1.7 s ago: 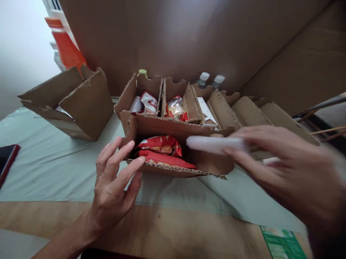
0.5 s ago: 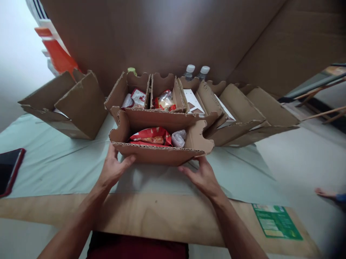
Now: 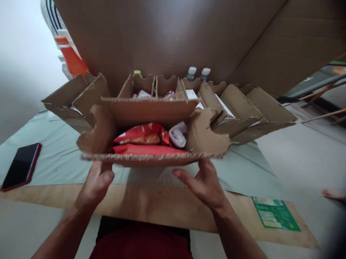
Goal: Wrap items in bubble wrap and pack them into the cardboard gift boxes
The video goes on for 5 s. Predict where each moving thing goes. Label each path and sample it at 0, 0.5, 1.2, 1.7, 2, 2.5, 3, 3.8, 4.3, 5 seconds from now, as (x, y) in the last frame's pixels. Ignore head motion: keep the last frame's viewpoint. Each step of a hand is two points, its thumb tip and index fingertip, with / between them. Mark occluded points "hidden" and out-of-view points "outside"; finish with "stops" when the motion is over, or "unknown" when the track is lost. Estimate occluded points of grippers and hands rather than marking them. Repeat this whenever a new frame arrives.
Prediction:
cardboard box with red snack bags: (153, 135) (159, 130) (115, 152) (93, 146) (90, 142) (93, 131) (112, 106) (108, 106) stops
rolled bubble wrap bundle: (178, 135) (181, 130) (138, 141) (106, 124) (99, 121) (101, 117) (115, 94) stops
long bubble wrap sheet: hidden hidden hidden hidden hidden hidden hidden (65, 118) (55, 119) (67, 188)
right hand: (177, 166)/(183, 155) (179, 168)/(188, 153) (139, 161)/(143, 152) (118, 133)/(125, 117) (113, 130)/(118, 114) (120, 130)/(118, 124) (131, 129)/(128, 133) (126, 131)/(126, 134) (126, 132)/(126, 134) (104, 168)/(108, 152)

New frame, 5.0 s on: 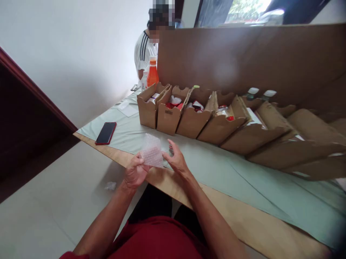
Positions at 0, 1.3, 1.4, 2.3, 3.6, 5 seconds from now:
long bubble wrap sheet: (152, 151) (191, 165) (192, 163) (192, 164) (200, 165) (201, 165)
cardboard box with white and purple packs: (151, 104) (151, 104) (151, 104) (151, 104) (151, 104) (145, 107)
left hand: (144, 158)/(146, 155) (186, 169)/(189, 156) (185, 167)/(187, 157) (172, 165)/(173, 155) (143, 105)/(138, 100) (139, 111)/(136, 110)
right hand: (162, 152)/(165, 143) (195, 170)/(195, 157) (184, 169)/(184, 158) (217, 182)/(218, 172) (225, 180)/(229, 165) (224, 179)/(228, 173)

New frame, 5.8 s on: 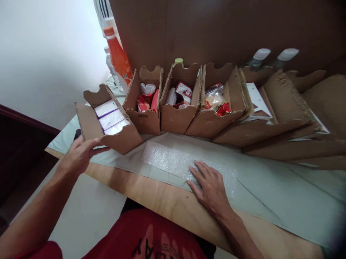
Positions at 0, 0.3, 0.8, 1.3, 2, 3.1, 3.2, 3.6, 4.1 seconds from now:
long bubble wrap sheet: (187, 167) (197, 178) (207, 179) (207, 179) (201, 176) (215, 189) (213, 190) (188, 179) (185, 177)
cardboard box with white and purple packs: (109, 116) (109, 122) (112, 123) (118, 126) (121, 128) stops
right hand: (191, 177)/(189, 168) (210, 180)/(203, 177) (188, 165)/(181, 156) (167, 142)/(159, 134) (199, 180)/(195, 167) (265, 202)/(279, 193) (255, 198)/(271, 187) (198, 183)/(197, 171) (198, 179)/(192, 172)

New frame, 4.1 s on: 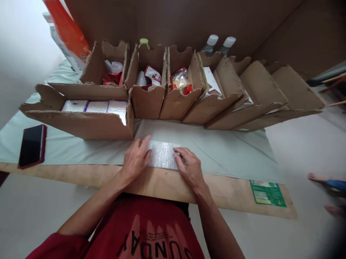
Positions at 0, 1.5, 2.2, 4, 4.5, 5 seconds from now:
long bubble wrap sheet: (163, 155) (160, 157) (162, 157) (86, 104) (85, 104) (141, 121)
cardboard box with white and purple packs: (86, 113) (86, 113) (86, 113) (86, 113) (87, 114) (145, 128)
left hand: (148, 150)/(149, 138) (142, 152)/(142, 151) (139, 159)/(150, 155) unknown
right hand: (174, 154)/(169, 150) (175, 152)/(178, 153) (180, 161)/(175, 153) (120, 106)/(116, 115) (118, 134)/(126, 110) (175, 151)/(181, 138)

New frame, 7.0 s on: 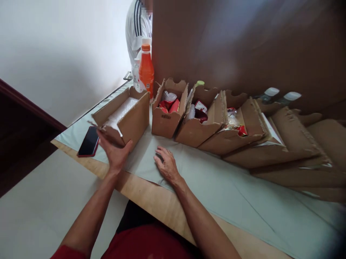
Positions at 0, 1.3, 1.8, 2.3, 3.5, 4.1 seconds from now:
long bubble wrap sheet: (121, 114) (144, 101) hidden hidden hidden hidden
cardboard box with white and purple packs: (123, 119) (153, 131) stops
rolled bubble wrap bundle: hidden hidden hidden hidden (340, 229) (210, 184)
left hand: (131, 141)/(97, 129) (146, 146)/(137, 136) (213, 175)/(216, 171) (211, 175)/(214, 174) (246, 212)/(255, 177) (213, 187)/(208, 186)
right hand: (155, 157)/(153, 152) (156, 214)/(155, 204) outside outside outside (307, 173)/(306, 171)

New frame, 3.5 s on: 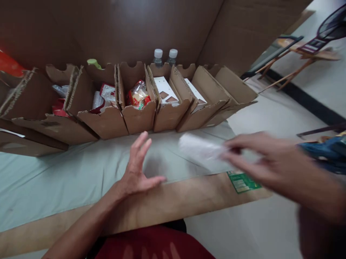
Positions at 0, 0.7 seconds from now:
rolled bubble wrap bundle: (201, 149) (141, 161)
left hand: (162, 172)/(153, 141) (141, 165)/(143, 163)
right hand: (209, 162)/(209, 164) (193, 113)/(194, 112)

